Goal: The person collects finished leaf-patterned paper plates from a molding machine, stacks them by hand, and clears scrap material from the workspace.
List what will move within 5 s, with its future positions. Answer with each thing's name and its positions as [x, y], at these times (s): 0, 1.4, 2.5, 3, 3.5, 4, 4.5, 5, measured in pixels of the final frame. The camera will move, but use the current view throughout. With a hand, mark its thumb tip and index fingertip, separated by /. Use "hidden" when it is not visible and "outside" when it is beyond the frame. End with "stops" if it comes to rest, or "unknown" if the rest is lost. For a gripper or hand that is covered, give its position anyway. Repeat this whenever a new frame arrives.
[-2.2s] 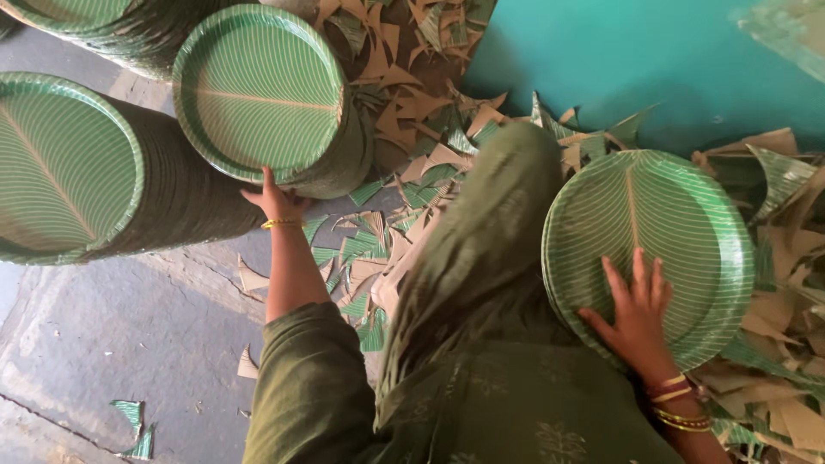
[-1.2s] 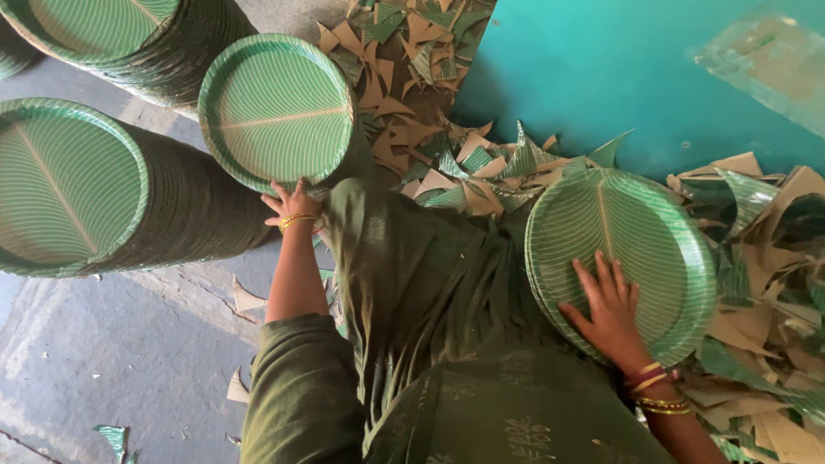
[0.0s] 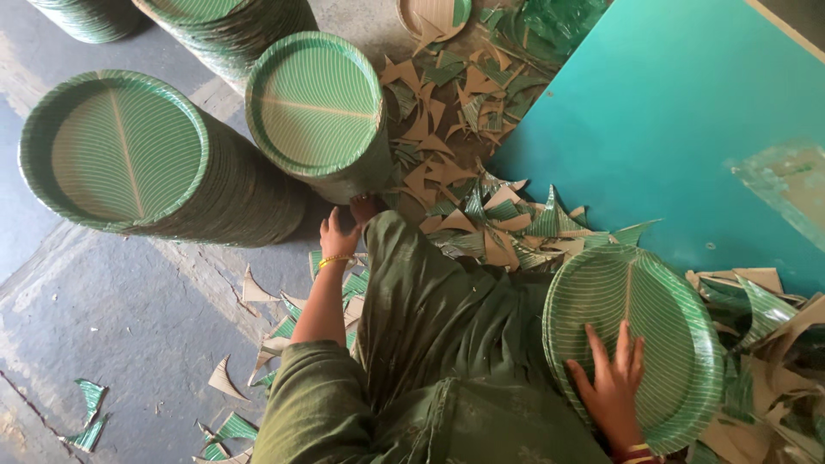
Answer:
short stack of green leaf-patterned plates: [632, 348] [600, 357] [700, 296] [660, 332] outside stops
green leaf-patterned paper plate: hidden hidden outside outside outside [702, 327] [749, 383] hidden
green leaf-patterned paper plate: hidden hidden hidden outside outside [793, 348] outside outside
left hand: [364, 223]/[333, 200] [516, 298]/[516, 250] [576, 226]/[585, 169] [546, 253]/[583, 207] [630, 334]/[638, 324] [714, 239]/[699, 204] outside outside
right hand: [571, 362]/[590, 330] [527, 379]/[565, 323] outside outside outside outside outside outside

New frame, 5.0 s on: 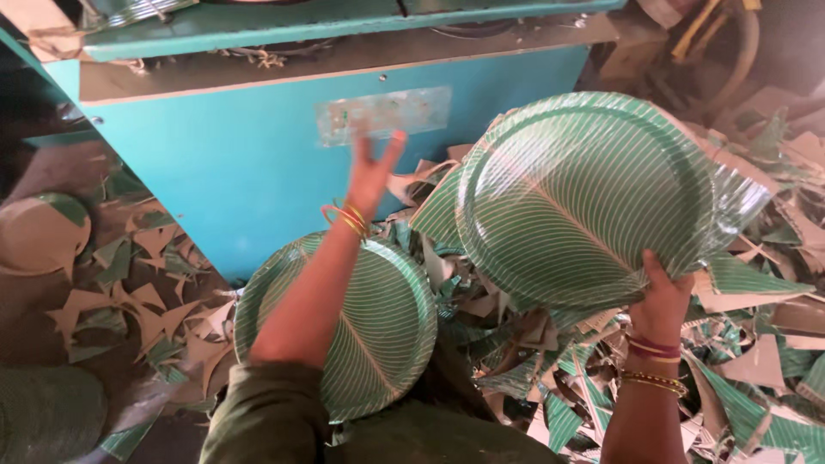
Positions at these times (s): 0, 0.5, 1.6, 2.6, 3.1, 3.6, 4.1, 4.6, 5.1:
short stack of green leaf-patterned plates: [338, 325] [338, 325] [338, 325] [350, 314] [357, 312] [367, 316] [378, 311] [374, 284] [385, 293]
green leaf-patterned paper plate: [585, 201] [589, 195] [400, 201] [357, 310] [363, 308] hidden hidden hidden hidden
green and brown paper trimming: [735, 200] [731, 182] [687, 183] hidden hidden hidden hidden hidden hidden
left hand: [398, 142]/[379, 122] [460, 139]/[456, 161] [318, 206]/[312, 202] [276, 301]/[254, 276] [291, 290]/[271, 270] [176, 122]/[137, 89] [103, 31]/[103, 29] [248, 235]/[256, 210] [302, 279]/[282, 264]
right hand: [646, 253]/[659, 238] [649, 251]/[661, 241] [672, 214]/[660, 217] [440, 273]/[448, 244] [463, 210]/[479, 188] [356, 361]/[339, 325] [358, 359]/[346, 323] [382, 209]/[385, 178] [417, 196]/[414, 198]

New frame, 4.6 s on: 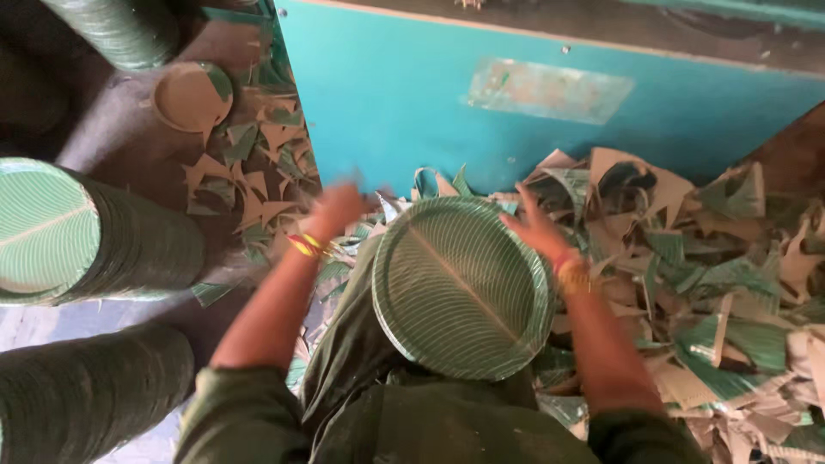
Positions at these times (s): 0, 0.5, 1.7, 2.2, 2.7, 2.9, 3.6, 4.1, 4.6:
short stack of green leaf-patterned plates: [463, 287] [469, 299] [443, 307] stops
green leaf-patterned paper plate: hidden hidden hidden hidden outside outside [505, 58] [422, 174] [529, 10]
green leaf-patterned paper plate: hidden hidden hidden hidden outside outside outside [591, 100] [670, 168]
left hand: [366, 198]/[381, 178] [402, 259]/[388, 238] [345, 245]/[337, 249] [382, 237]/[378, 235] [399, 165]/[378, 128] [445, 60]/[418, 44] [424, 99]/[413, 83] [349, 174]/[345, 166] [506, 80]/[502, 71]
right hand: [500, 218]/[512, 187] [536, 216]/[530, 216] [402, 369]/[391, 324] [400, 379]/[389, 330] [503, 246]/[499, 226] [646, 154]/[651, 136] [816, 74]/outside [672, 124]/[679, 107] [780, 172]/[807, 145]

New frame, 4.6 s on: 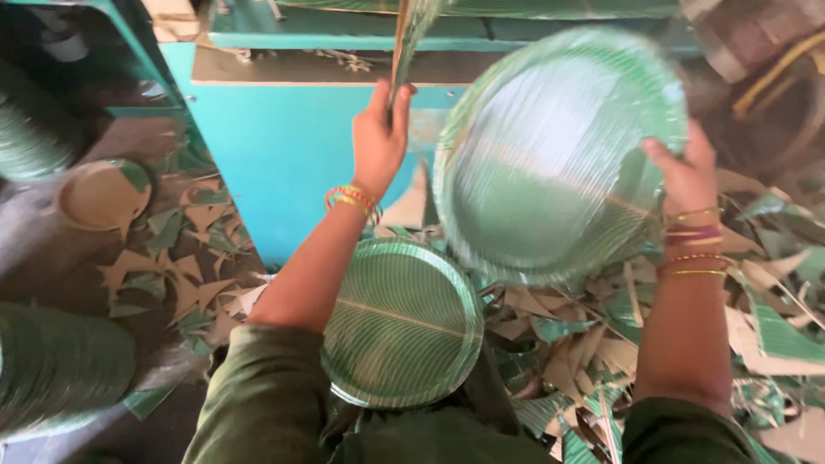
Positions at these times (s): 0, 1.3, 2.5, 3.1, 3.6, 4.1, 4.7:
green leaf-patterned paper plate: [561, 157] [397, 310] hidden hidden hidden hidden hidden
green leaf-patterned paper plate: hidden hidden outside outside outside [387, 18] [346, 191]
green leaf-patterned paper plate: hidden hidden [600, 2] [600, 2] [600, 2] [600, 2] [497, 86]
left hand: [406, 101]/[403, 94] [360, 246]/[344, 250] [352, 256]/[346, 259] [347, 248]/[333, 230] [366, 62]/[345, 73] [358, 74]/[339, 59] [297, 220]/[271, 198]
right hand: [644, 148]/[657, 123] [468, 295]/[479, 262] [453, 316]/[468, 273] [494, 293]/[502, 273] [564, 155]/[565, 133] [654, 69]/[690, 67] [569, 115]/[571, 106]

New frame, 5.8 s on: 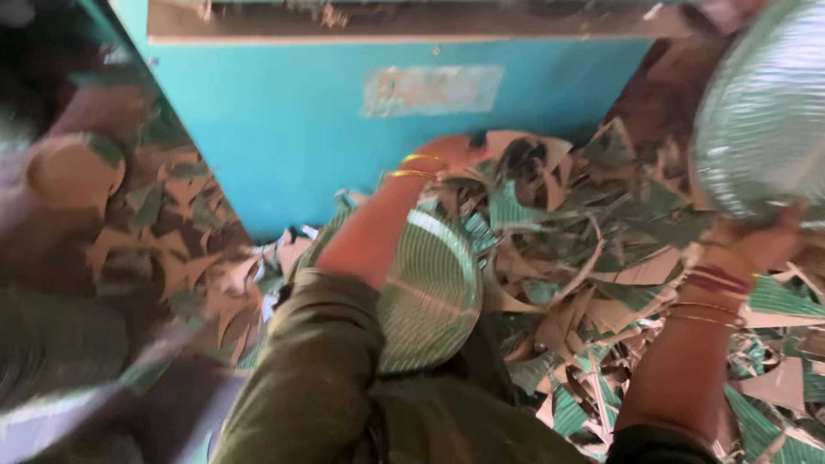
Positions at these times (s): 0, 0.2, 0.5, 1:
short stack of green leaf-patterned plates: [393, 289] [393, 289] [393, 289] [395, 259]
green leaf-patterned paper plate: [776, 119] [548, 130] [404, 223] [398, 256]
left hand: [497, 139]/[482, 128] [406, 120]/[421, 123] [329, 210]/[315, 189] [330, 250]/[315, 213]
right hand: [796, 204]/[772, 192] [610, 207]/[598, 203] [551, 228]/[537, 223] [593, 251]/[584, 242]

